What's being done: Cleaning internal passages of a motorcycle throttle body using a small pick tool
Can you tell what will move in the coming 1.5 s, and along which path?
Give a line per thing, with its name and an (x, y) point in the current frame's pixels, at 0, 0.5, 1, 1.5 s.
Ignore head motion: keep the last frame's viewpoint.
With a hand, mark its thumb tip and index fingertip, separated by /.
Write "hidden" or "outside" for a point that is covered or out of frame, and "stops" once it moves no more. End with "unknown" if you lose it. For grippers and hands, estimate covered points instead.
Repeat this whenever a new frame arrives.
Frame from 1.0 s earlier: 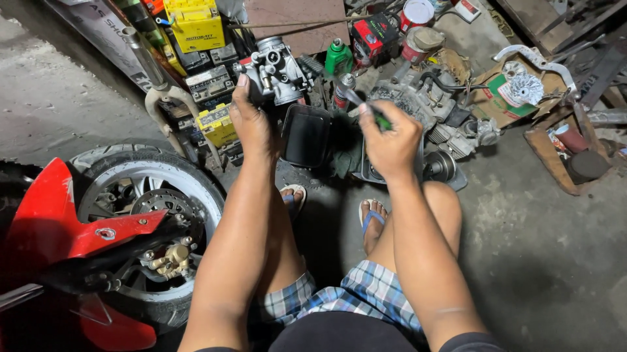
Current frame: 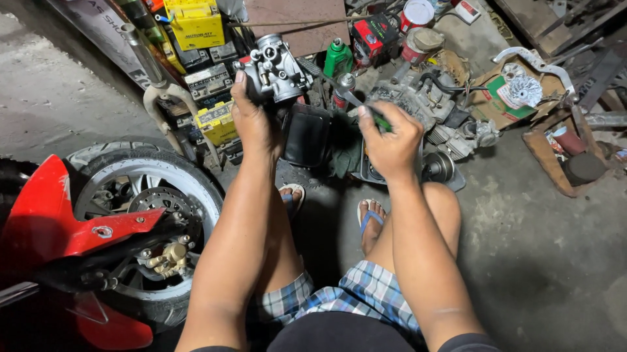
green-handled wire brush: (349, 95) (347, 94) (365, 90) (355, 94)
left hand: (240, 71)/(265, 79) (234, 68)/(257, 70) (235, 75)/(255, 69) (227, 75)/(260, 62)
right hand: (363, 106)/(363, 109) (365, 105)/(363, 108) (371, 102)/(375, 100) (368, 107)/(372, 105)

